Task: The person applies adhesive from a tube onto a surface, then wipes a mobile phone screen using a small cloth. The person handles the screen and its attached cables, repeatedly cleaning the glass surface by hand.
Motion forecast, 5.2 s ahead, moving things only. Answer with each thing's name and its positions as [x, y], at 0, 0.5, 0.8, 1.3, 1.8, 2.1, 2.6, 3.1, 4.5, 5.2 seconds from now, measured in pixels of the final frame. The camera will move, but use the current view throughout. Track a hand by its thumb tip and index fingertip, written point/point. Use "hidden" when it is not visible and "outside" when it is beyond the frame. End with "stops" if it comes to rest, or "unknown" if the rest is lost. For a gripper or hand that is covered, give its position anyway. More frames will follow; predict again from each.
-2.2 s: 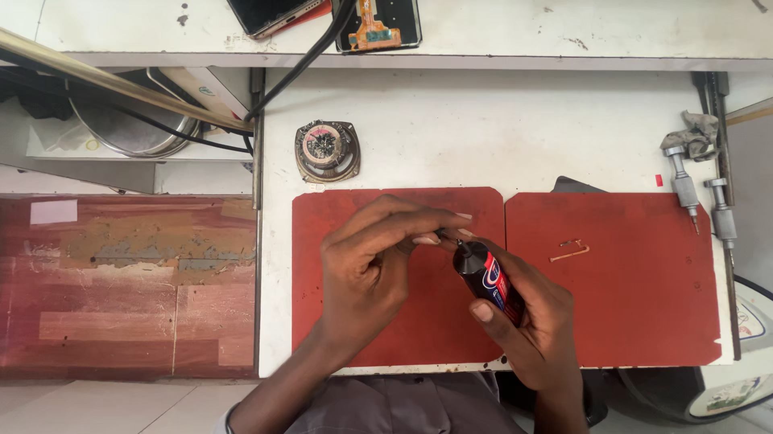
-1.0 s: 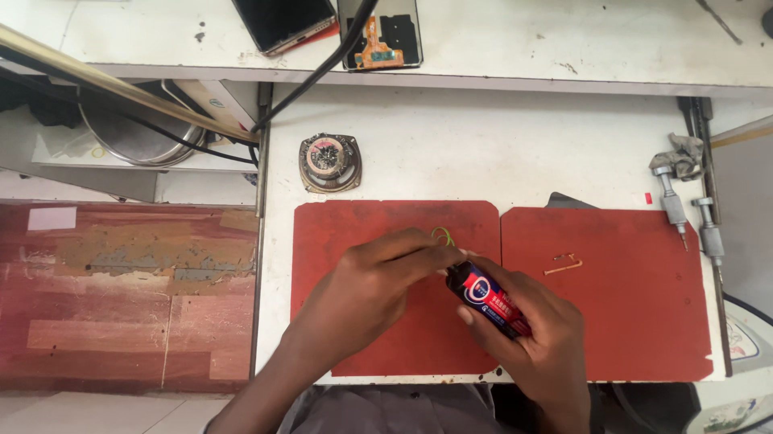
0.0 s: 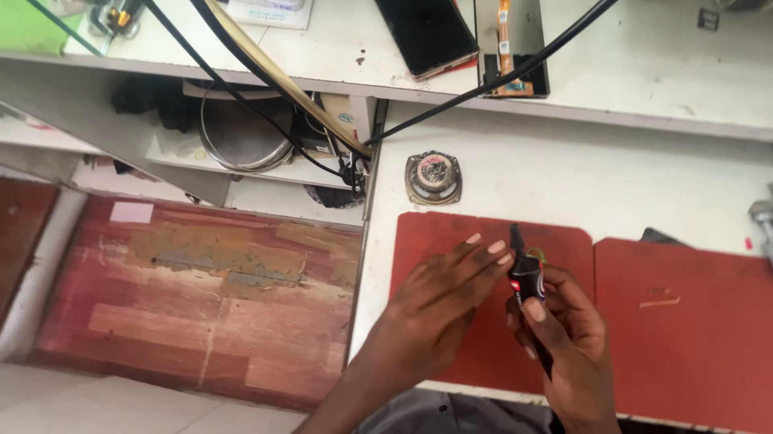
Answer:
red and dark blue adhesive tube: [529, 287] [683, 327] outside [704, 178] [675, 177] [689, 182] [744, 177] [702, 194] stops
silver precision screwdriver: [767, 231] [767, 231] [767, 231] [767, 231] [767, 231] [767, 231] [767, 231] [767, 231] [765, 234] outside
left hand: [468, 300]/[502, 263] [435, 303]/[455, 288] [440, 289]/[453, 275] [437, 277]/[446, 264] [433, 281]/[449, 263] [435, 278]/[447, 265] [432, 279]/[445, 263] [438, 274]/[450, 260] [442, 271]/[454, 255] [432, 282]/[451, 265]
right hand: [529, 300]/[522, 274] [655, 334]/[679, 316] [762, 275]/outside [674, 195]/[673, 167] [658, 189]/[689, 155] [674, 184]/[697, 151] [725, 159]/[753, 149] outside [771, 252]/outside outside

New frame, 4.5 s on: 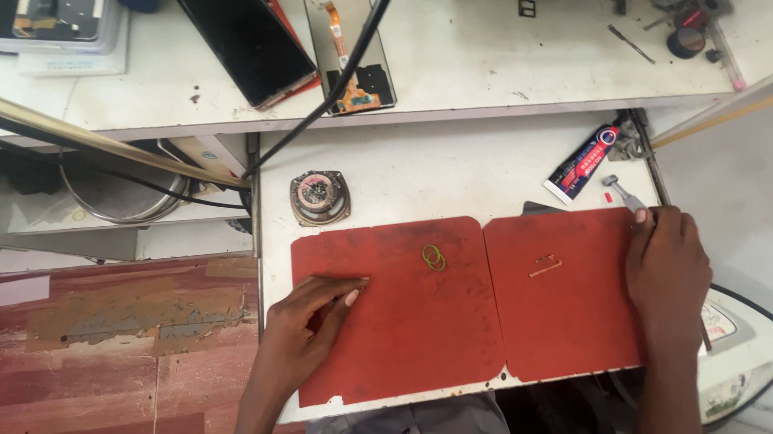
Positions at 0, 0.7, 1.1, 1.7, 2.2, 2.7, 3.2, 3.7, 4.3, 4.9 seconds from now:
phone screen with orange flex cables: [350, 54] [350, 54] [350, 54] [350, 54] [350, 54] [350, 54] [350, 54] [372, 60] [504, 222] [434, 281]
silver precision screwdriver: [630, 201] [675, 200] [671, 193] [665, 183] [661, 177] [662, 190] [663, 271] stops
left hand: [351, 296]/[361, 277] [345, 309]/[362, 287] [352, 309]/[361, 292] [352, 311]/[361, 296] [352, 305]/[361, 290] [354, 311]/[362, 294] [360, 330]/[368, 313] [360, 335]/[369, 316] [368, 347]/[385, 314] [394, 347]/[412, 330]
right hand: [643, 214]/[652, 225] [685, 212]/[697, 225] [667, 188]/[674, 197] [660, 206]/[668, 218] [656, 217]/[670, 224] [654, 205]/[668, 202] [553, 218]/[564, 196] [383, 138]/[382, 96] [618, 283]/[580, 293] [510, 351]/[486, 327]

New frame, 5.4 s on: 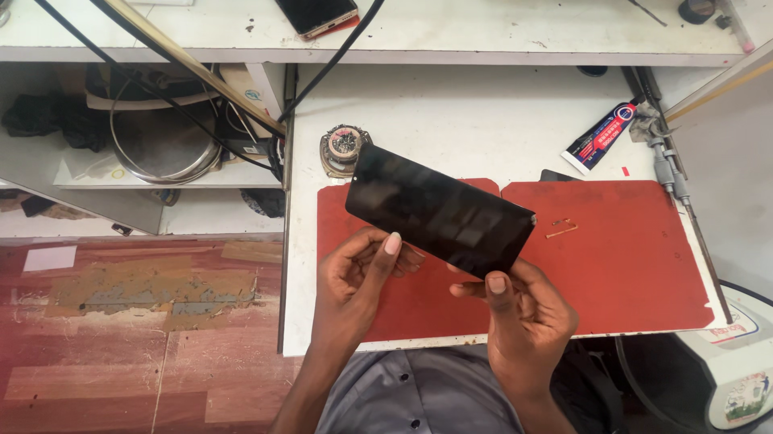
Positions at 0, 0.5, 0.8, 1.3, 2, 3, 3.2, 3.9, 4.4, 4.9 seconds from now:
phone screen with orange flex cables: [440, 212] [379, 243] [337, 278] [340, 278] [336, 285] [376, 284] [385, 271] [435, 236] [425, 215] [422, 210]
left hand: [392, 241]/[408, 253] [410, 286]/[391, 175] [390, 345]/[313, 181] [392, 329]/[313, 187] [395, 336]/[311, 196] [415, 348]/[362, 209] [407, 355]/[366, 165] [375, 237]/[461, 244] [377, 225]/[433, 216] [374, 210]/[440, 190]
right hand: [498, 273]/[486, 251] [486, 267]/[506, 237] [490, 293]/[467, 296] [482, 306]/[456, 310] [471, 313]/[463, 327] [506, 282]/[518, 272] [538, 280]/[541, 255] [433, 319]/[448, 308] [416, 301]/[443, 253] [422, 294]/[429, 280]

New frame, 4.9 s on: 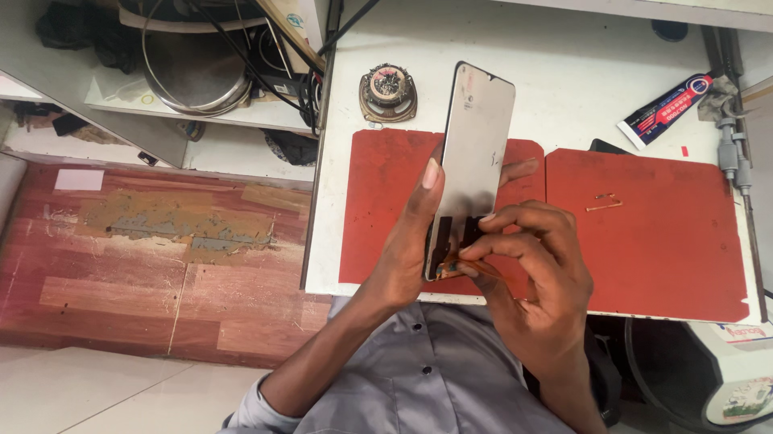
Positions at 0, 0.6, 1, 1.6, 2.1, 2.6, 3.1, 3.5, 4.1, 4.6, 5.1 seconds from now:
phone screen with orange flex cables: [471, 171] [455, 164] [441, 124] [454, 124] [375, 159] [420, 179] [430, 169] [449, 172] stops
small crumpled grey cloth: [719, 99] [719, 99] [719, 99] [719, 99] [719, 99] [725, 100] [685, 89] [416, 209] [430, 237] [424, 230] [404, 231]
left hand: [426, 162]/[497, 150] [404, 154]/[497, 151] [361, 143]/[497, 98] [357, 134]/[503, 87] [320, 157]/[394, 112] [368, 170]/[432, 152] [375, 162]/[445, 144] [390, 168]/[442, 162] [396, 164]/[461, 166] [406, 168]/[459, 179] [403, 170]/[449, 188]
right hand: [459, 263]/[470, 250] [469, 263]/[475, 266] [483, 279]/[481, 293] [482, 320]/[517, 297] [416, 288]/[427, 276] [696, 114]/[710, 101] [689, 114]/[698, 100] [445, 239]/[424, 222] [463, 250]/[444, 243] [443, 240]/[422, 235] [423, 244]/[408, 232]

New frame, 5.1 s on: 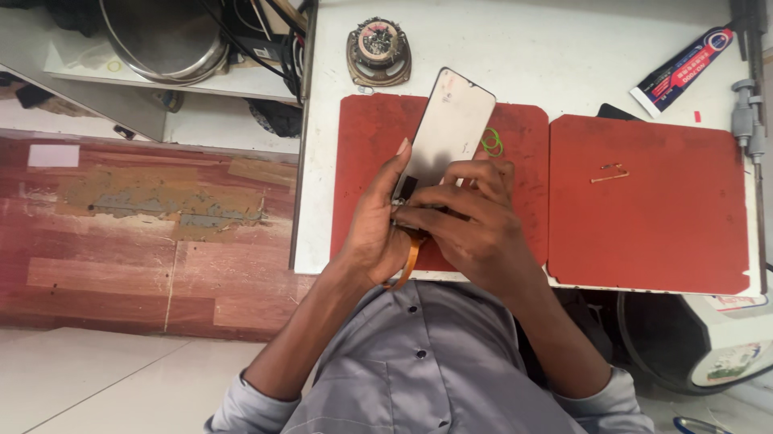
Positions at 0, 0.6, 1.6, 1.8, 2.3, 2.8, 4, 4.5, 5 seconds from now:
phone screen with orange flex cables: [446, 147] [452, 162] stops
small crumpled grey cloth: [399, 213] [417, 200] [411, 211] [418, 191] [419, 192] [416, 204] [416, 190] [419, 187] [413, 194]
left hand: [397, 144]/[447, 163] [409, 158]/[444, 178] [411, 156]/[445, 155] [411, 156]/[438, 169] [410, 153]/[441, 162] [399, 169]/[433, 162] [402, 158]/[438, 166] [404, 159]/[439, 153] [402, 161]/[433, 143]
right hand: [419, 225]/[403, 213] [428, 212]/[419, 199] [418, 218]/[415, 199] [421, 205]/[422, 187] [421, 200]/[425, 182] [419, 215]/[412, 201] [415, 191]/[420, 175] [418, 193]/[424, 175] [410, 201]/[418, 185]

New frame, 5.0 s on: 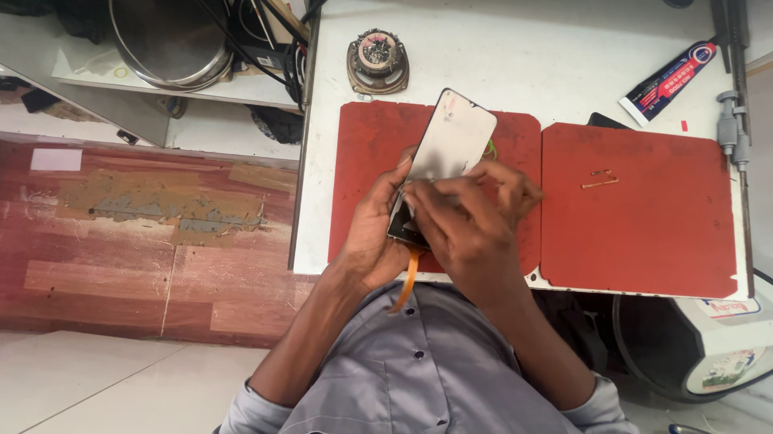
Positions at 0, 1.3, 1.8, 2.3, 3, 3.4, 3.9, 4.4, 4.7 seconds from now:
small crumpled grey cloth: [409, 193] [545, 184] [533, 163] [513, 164] [525, 162] stops
left hand: [399, 165]/[429, 148] [386, 151]/[448, 142] [388, 151]/[450, 140] [387, 151]/[446, 138] [392, 156]/[453, 152] [392, 155]/[460, 152] [401, 159]/[465, 176] [400, 157]/[464, 171] [398, 157]/[457, 170]
right hand: [407, 202]/[415, 187] [566, 156]/[564, 155] [554, 168]/[553, 149] [522, 169]/[526, 155] [398, 247]/[511, 149] [401, 244]/[517, 154] [410, 231]/[529, 151] [422, 216]/[519, 137] [415, 220]/[475, 150]

